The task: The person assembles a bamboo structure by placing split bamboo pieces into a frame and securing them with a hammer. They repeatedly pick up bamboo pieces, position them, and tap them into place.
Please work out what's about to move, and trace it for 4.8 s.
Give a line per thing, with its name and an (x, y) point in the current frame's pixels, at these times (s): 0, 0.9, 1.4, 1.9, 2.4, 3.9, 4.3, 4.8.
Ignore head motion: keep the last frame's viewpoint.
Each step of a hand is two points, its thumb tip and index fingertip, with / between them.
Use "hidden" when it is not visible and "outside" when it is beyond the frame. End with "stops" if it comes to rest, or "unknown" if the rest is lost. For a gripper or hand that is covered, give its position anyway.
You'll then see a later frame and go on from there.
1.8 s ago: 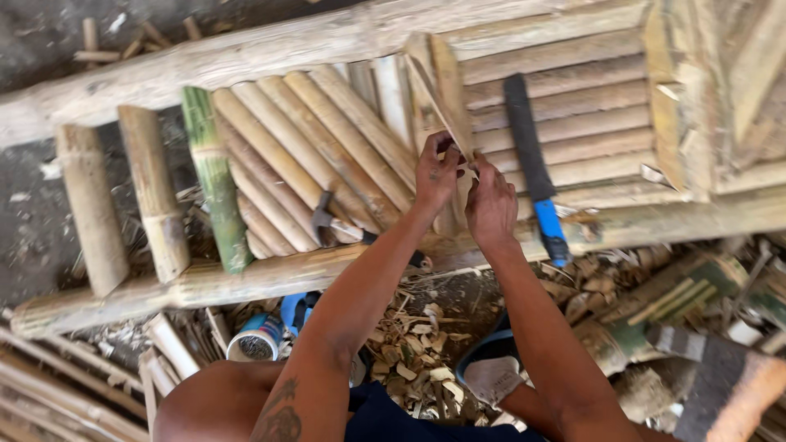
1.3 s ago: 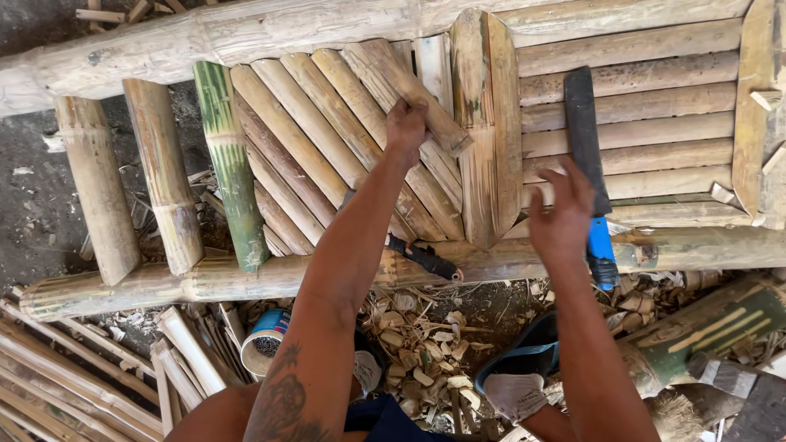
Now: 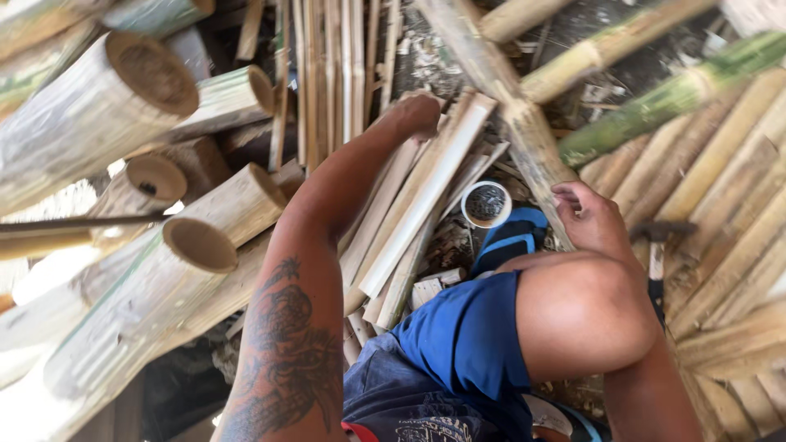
long bamboo slat: hidden (367, 149) (394, 191) (394, 191) (387, 201) outside outside outside
left hand: (423, 138)/(423, 133) (369, 158)/(359, 144) (374, 165)/(366, 158) (369, 153)/(365, 161) (411, 186)/(385, 158) outside (697, 434)/(722, 432) (703, 433)/(705, 424)
right hand: (558, 199)/(557, 187) (514, 202)/(516, 190) (512, 206)/(513, 194) (521, 208)/(521, 196) (549, 213)/(550, 200) outside outside outside

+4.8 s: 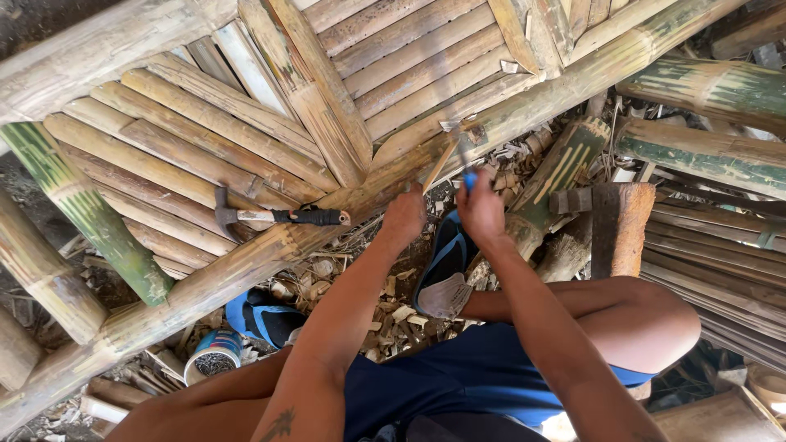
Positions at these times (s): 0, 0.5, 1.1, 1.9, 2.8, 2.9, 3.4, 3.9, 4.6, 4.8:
machete with blue handle: (457, 129) (488, 94) (447, 131) (285, 76) (273, 72) (274, 70) (276, 68) (282, 85) (298, 130) (297, 131)
long bamboo slat: (432, 174) (431, 170) (431, 182) (254, 105) (249, 98) (247, 97) (249, 94) (254, 95) (277, 106) (278, 107)
left hand: (419, 202)/(415, 195) (418, 203)/(414, 192) (420, 207)/(417, 188) (238, 94)/(244, 101) (251, 116)/(258, 80) (253, 111)/(255, 78) stops
right hand: (463, 184)/(474, 177) (482, 170)/(491, 164) (459, 186)/(476, 175) (334, 137)/(336, 117) (317, 128)/(320, 108) (318, 129)/(322, 109) (320, 127)/(323, 110) (334, 143)/(333, 126) (328, 196)/(339, 183) (329, 198)/(337, 180)

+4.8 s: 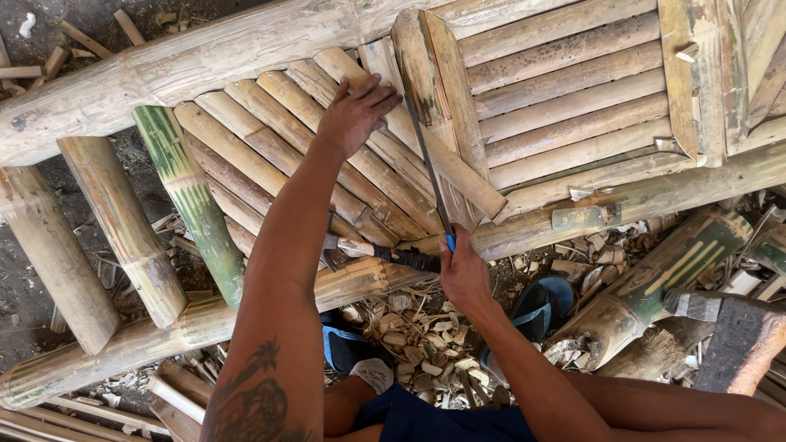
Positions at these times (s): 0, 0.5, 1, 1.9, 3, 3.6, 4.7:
machete with blue handle: (430, 166) (435, 174) (493, 256) (629, 194) (635, 184) (609, 196) (609, 190)
long bamboo slat: (411, 133) (413, 131) (416, 138) (610, 220) (625, 214) (580, 256) (598, 212)
left hand: (385, 127)/(400, 96) (384, 120)/(401, 91) (396, 115)/(410, 108) (552, 289)/(544, 261) (569, 294)/(565, 270) (563, 288)/(547, 263) (551, 241)/(553, 232)
right hand: (443, 245)/(455, 225) (451, 257)/(463, 239) (497, 330)/(513, 307) (611, 268)/(625, 256) (628, 254)/(646, 250) (610, 262)/(627, 254) (618, 261)/(629, 253)

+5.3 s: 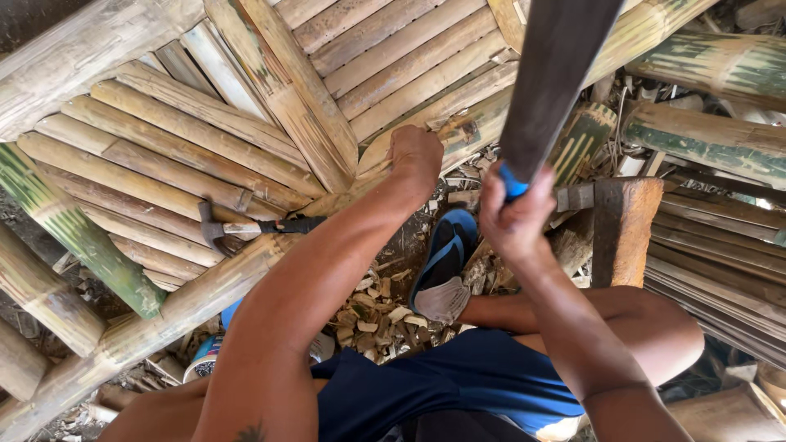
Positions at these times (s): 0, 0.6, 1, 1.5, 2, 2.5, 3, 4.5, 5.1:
machete with blue handle: (547, 98) (456, 88) (472, 79) (466, 76) (429, 81) (428, 68) stops
long bamboo slat: (436, 126) hidden hidden hidden (308, 149) (198, 90) (204, 88) (202, 94) (207, 85)
left hand: (410, 173)/(417, 162) (406, 165)/(410, 160) (414, 163)/(416, 156) (416, 163)/(414, 159) (314, 160)/(326, 144) (193, 100)/(205, 75) (158, 97)/(119, 61) (148, 94)/(122, 71) (131, 161)/(109, 132)
right hand: (492, 170)/(502, 167) (469, 160)/(480, 149) (475, 157)/(486, 147) (475, 152)/(485, 145) (441, 150)/(458, 123) (242, 130)/(231, 98) (245, 129)/(238, 101) (237, 120)/(229, 96) (240, 179)/(233, 154)

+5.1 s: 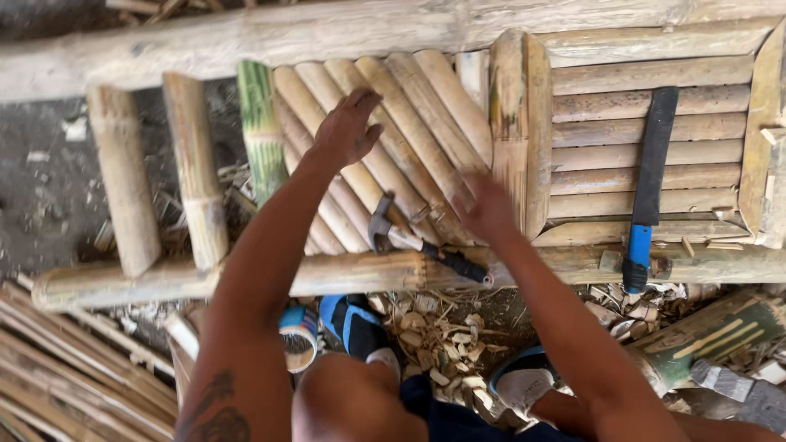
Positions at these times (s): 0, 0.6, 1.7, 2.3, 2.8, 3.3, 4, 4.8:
claw hammer: (424, 247) (372, 276) (520, 149) (495, 75) (497, 50) (474, 62) (425, 178) (370, 262)
long bamboo slat: (457, 104) (457, 104) (457, 104) (462, 87) (458, 82) (452, 78) (460, 74) (460, 74)
left hand: (377, 127)/(378, 95) (302, 359)/(303, 357) (393, 70)/(394, 67) (445, 42)/(443, 31) (462, 77)/(426, 23) (461, 73)/(423, 20) (333, 203)/(328, 187) (292, 342)/(293, 338)
right hand: (451, 195)/(458, 169) (382, 303)/(379, 281) (513, 182)/(516, 147) (501, 114)/(503, 63) (501, 101)/(508, 49) (475, 106)/(479, 61) (432, 212)/(427, 171) (385, 295)/(367, 263)

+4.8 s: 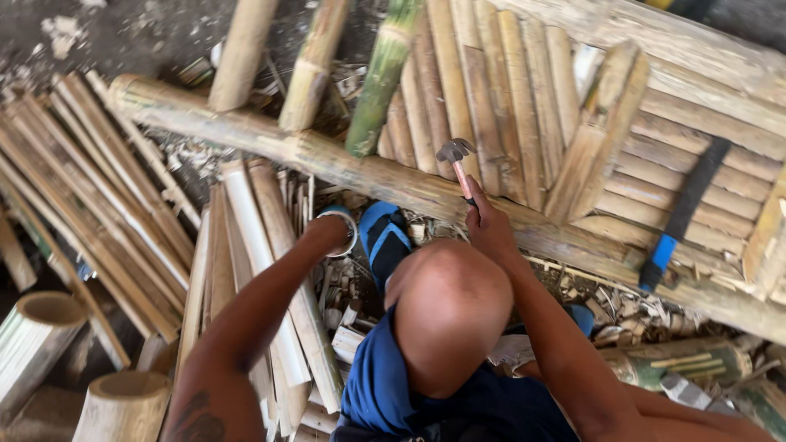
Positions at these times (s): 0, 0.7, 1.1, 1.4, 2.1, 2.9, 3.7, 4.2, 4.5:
claw hammer: (464, 180) (640, 173) (646, 166) (649, 146) (633, 127) (629, 125) (629, 130) (600, 159) (569, 169)
long bamboo slat: (564, 83) (564, 83) (585, 65) (585, 63) (591, 64) (593, 51) (603, 57) (615, 71) (615, 71)
left hand: (340, 236)/(339, 235) (595, 109)/(602, 101) (608, 115)/(607, 112) (610, 119)/(606, 116) (607, 116)/(600, 113) (604, 132)/(611, 75) (586, 144)/(610, 75) (539, 91)/(528, 62) (526, 122)/(501, 110)
right hand: (470, 208)/(471, 174) (627, 199)/(649, 173) (630, 197)/(655, 168) (637, 180)/(660, 146) (623, 174)/(639, 131) (623, 165)/(639, 126) (620, 173)/(639, 133) (587, 183)/(616, 157) (595, 191)/(614, 170)

